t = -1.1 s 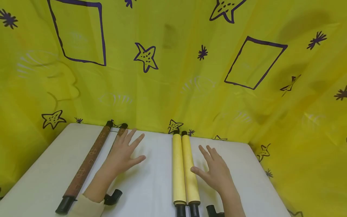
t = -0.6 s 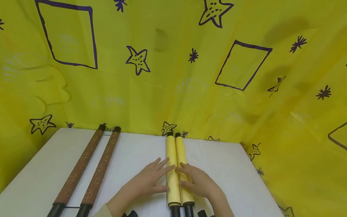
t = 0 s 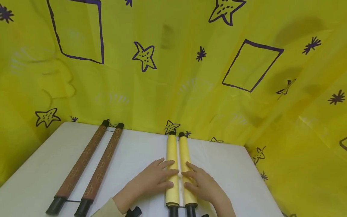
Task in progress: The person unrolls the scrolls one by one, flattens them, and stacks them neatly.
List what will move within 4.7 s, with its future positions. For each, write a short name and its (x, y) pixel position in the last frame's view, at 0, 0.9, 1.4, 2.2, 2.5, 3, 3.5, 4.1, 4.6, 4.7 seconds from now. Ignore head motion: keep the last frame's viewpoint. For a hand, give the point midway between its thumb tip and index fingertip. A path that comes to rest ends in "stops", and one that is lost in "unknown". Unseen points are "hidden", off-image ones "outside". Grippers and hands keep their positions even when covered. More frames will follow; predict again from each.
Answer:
left hand: (179, 179) (175, 174) (173, 174) (170, 172) (170, 171) (169, 170) (169, 170) (166, 169) stops
right hand: (185, 179) (189, 177) (192, 176) (193, 175) (194, 175) (196, 175) (198, 174) stops

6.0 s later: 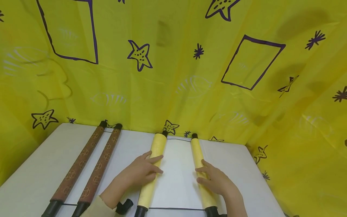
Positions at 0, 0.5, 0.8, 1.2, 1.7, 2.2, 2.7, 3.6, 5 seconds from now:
left hand: (160, 173) (159, 177) (157, 176) (157, 178) (156, 176) (151, 178) (145, 174) (145, 178) (138, 176)
right hand: (199, 177) (200, 178) (202, 179) (204, 182) (204, 178) (207, 178) (208, 178) (209, 176) (213, 182)

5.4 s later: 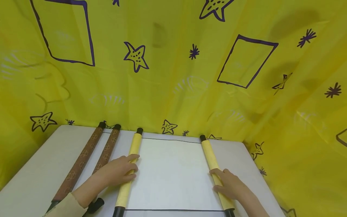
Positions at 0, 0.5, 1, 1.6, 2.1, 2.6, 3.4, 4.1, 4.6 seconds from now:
left hand: (137, 175) (138, 174) (134, 174) (128, 173) (125, 173) (121, 175) (81, 164) (88, 162) (86, 164)
right hand: (215, 182) (218, 181) (220, 182) (223, 181) (228, 182) (232, 184) (172, 181) (96, 179) (83, 182)

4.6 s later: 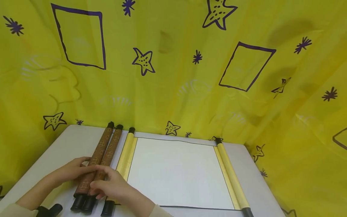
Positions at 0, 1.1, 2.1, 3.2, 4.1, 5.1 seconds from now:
reddish-brown patterned scroll: (101, 160) (142, 153) (165, 154) (164, 153) (164, 151) (164, 150)
left hand: (95, 161) (140, 154) (166, 153) (161, 149) (159, 146) (157, 144)
right hand: (93, 177) (152, 152) (170, 153) (172, 153) (174, 151) (176, 151)

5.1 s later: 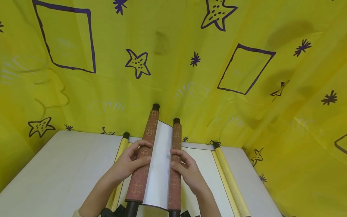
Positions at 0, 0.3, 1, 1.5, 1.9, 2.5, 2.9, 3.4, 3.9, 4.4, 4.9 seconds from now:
left hand: (153, 152) (152, 152) (149, 150) (149, 150) (147, 149) (145, 148) (143, 147) (142, 147) (141, 147) stops

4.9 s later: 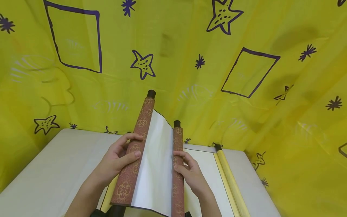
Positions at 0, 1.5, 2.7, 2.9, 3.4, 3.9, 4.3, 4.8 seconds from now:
reddish-brown patterned scroll: (158, 155) (156, 154) (150, 154) (149, 155) (155, 162) (158, 167) stops
left hand: (143, 146) (138, 144) (125, 141) (122, 141) (126, 150) (129, 160) (128, 166) (124, 167)
right hand: (176, 159) (177, 159) (177, 160) (179, 159) (191, 163) (195, 165) (197, 166) (198, 166)

